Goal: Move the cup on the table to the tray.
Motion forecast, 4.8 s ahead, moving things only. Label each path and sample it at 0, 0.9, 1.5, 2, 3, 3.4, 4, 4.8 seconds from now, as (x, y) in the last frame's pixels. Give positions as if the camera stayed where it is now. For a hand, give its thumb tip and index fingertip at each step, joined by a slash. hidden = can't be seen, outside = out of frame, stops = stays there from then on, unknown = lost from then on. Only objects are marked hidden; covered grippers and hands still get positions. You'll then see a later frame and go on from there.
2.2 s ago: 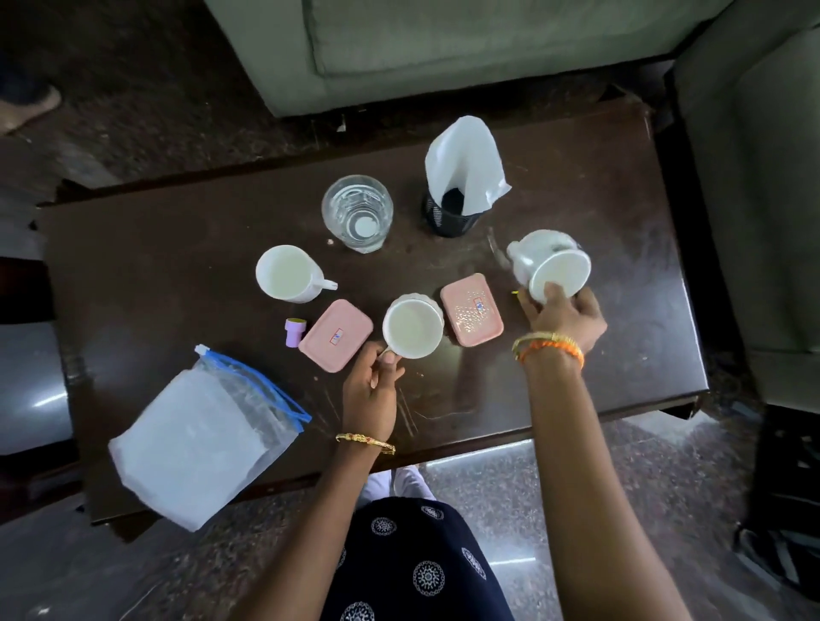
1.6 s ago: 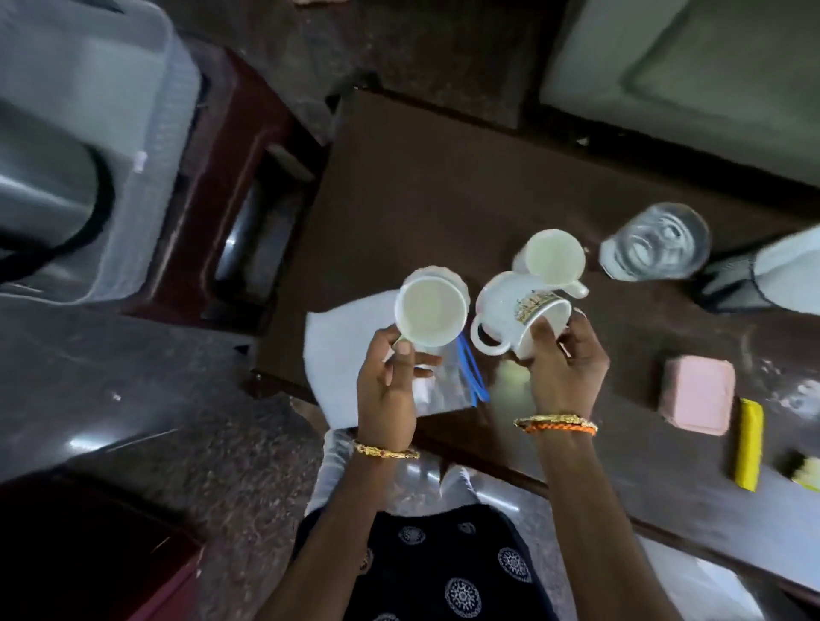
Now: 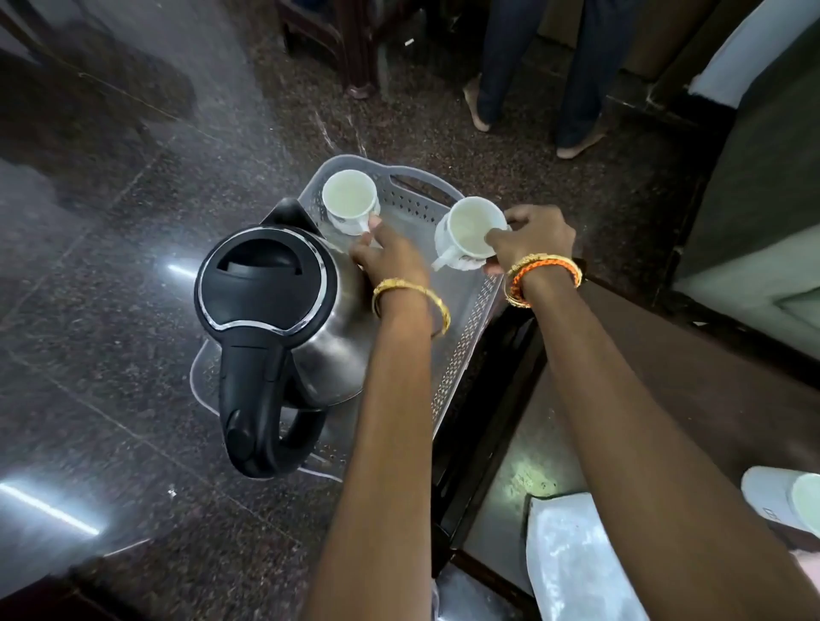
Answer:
white ceramic cup: (469, 233) (400, 221) (385, 220) stops
white ceramic mug: (784, 497) (784, 497) (784, 497) (784, 497) (784, 497) (784, 497) (787, 478) (447, 234)
small pink lidded box: (804, 582) (804, 582) (804, 582) (819, 592) outside stops
left hand: (377, 225)/(372, 243) (405, 230)/(406, 232) (685, 476)/(693, 478) (810, 619)/(772, 564) outside/(798, 610) (808, 504)/(770, 474) (767, 475)/(754, 457) (429, 254)/(424, 247)
right hand: (492, 239)/(488, 223) (446, 202)/(439, 209) (754, 507)/(758, 551) outside outside outside (814, 522)/(801, 519) (486, 246)/(480, 244)

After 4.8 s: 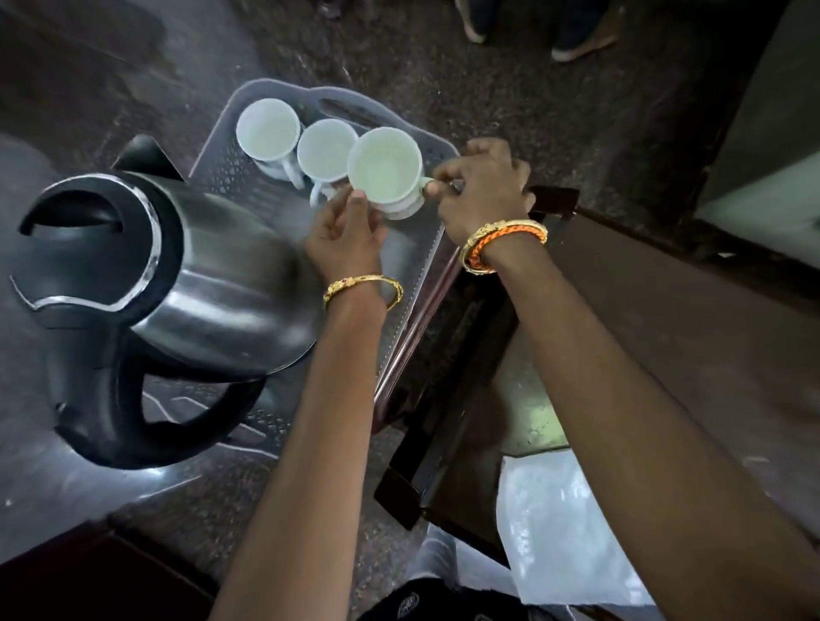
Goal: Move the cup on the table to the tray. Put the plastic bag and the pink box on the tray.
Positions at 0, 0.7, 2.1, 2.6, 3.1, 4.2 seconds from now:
plastic bag with blue zipper: (564, 531) (564, 531) (657, 575) (662, 555) (604, 485) (373, 146)
left hand: (360, 197)/(357, 188) (456, 254)/(444, 225) (668, 454)/(658, 451) (676, 540)/(678, 484) (603, 433)/(586, 420) (376, 145)/(298, 97)
right hand: (429, 181)/(425, 178) (571, 253)/(564, 243) (768, 549)/(768, 558) (751, 542)/(787, 589) (688, 501)/(700, 507) (421, 118)/(438, 103)

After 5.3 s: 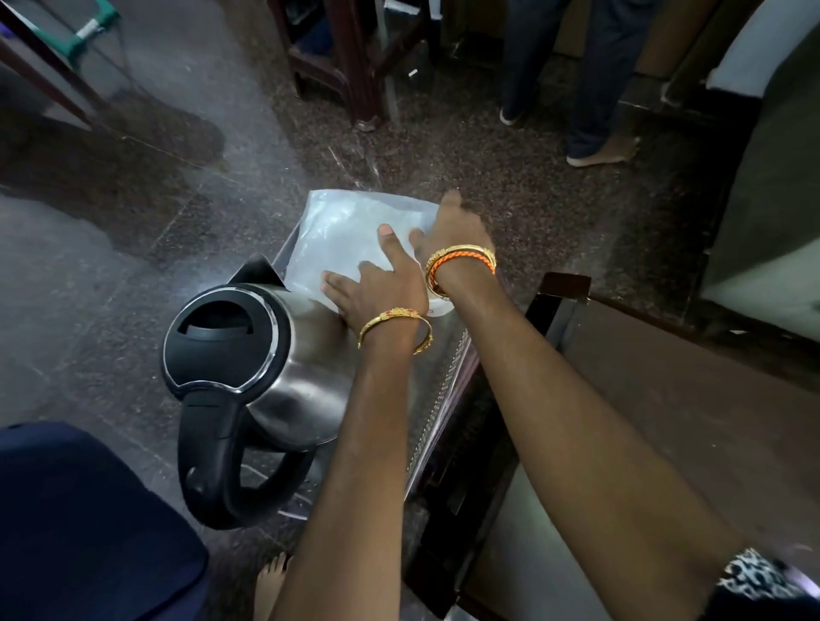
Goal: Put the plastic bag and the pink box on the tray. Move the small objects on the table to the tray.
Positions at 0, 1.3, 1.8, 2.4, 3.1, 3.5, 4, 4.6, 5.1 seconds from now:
small pink lidded box: hidden outside outside outside (633, 481) (427, 374) (425, 379) (426, 377) (409, 361)
small pink lidded box: outside outside outside outside (700, 508) (447, 328) (419, 342) stops
left hand: (385, 229)/(366, 266) outside outside outside (656, 487)/(679, 476) (442, 324)/(446, 322) (403, 342)/(412, 343) (401, 359)/(387, 345) (608, 500)/(607, 474)
right hand: (414, 229)/(450, 205) outside outside outside (715, 536)/(733, 507) (454, 341)/(466, 315) (429, 325)/(452, 309) (437, 307)/(448, 292) (680, 521)/(654, 534)

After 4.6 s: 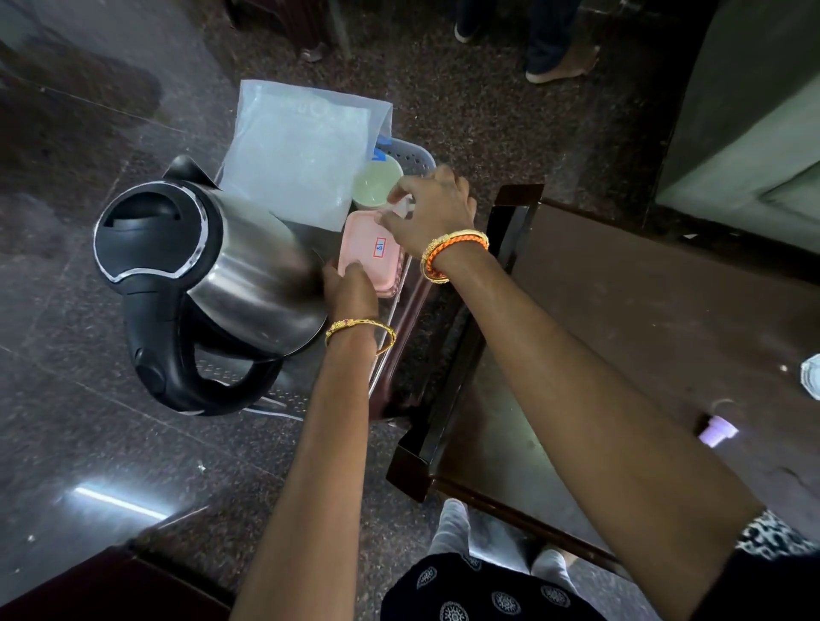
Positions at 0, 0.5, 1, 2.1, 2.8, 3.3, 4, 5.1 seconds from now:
small pink lidded box: (384, 289) (369, 281) stops
small purple cap: (717, 430) (717, 430) (717, 430) outside (552, 395) (343, 344) (357, 343) hidden
small cream cap: outside outside outside outside (661, 388) (371, 316) (364, 317) hidden
left hand: (352, 265)/(341, 257) (544, 360)/(544, 339) (734, 464)/(715, 419) outside (560, 402)/(554, 381) (342, 349)/(337, 328) (354, 344)/(358, 342) (787, 508)/(782, 499)
right hand: (382, 209)/(393, 195) (613, 378)/(592, 394) outside outside (653, 391)/(672, 371) (374, 320)/(376, 301) (364, 292)/(361, 265) outside

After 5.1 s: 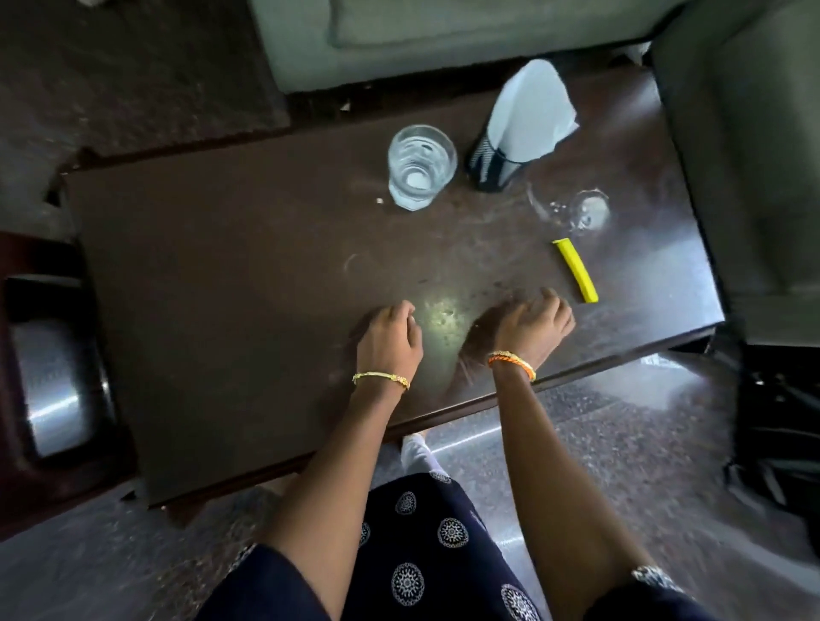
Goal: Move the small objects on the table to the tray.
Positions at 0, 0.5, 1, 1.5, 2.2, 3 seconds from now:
yellow bag clip: (577, 269) (565, 263) (279, 348) outside outside outside
left hand: (408, 318)/(410, 311) (436, 296)/(438, 288) (189, 374)/(193, 361) outside outside outside
right hand: (527, 307)/(541, 293) (565, 288)/(571, 282) (277, 361)/(281, 354) outside outside outside

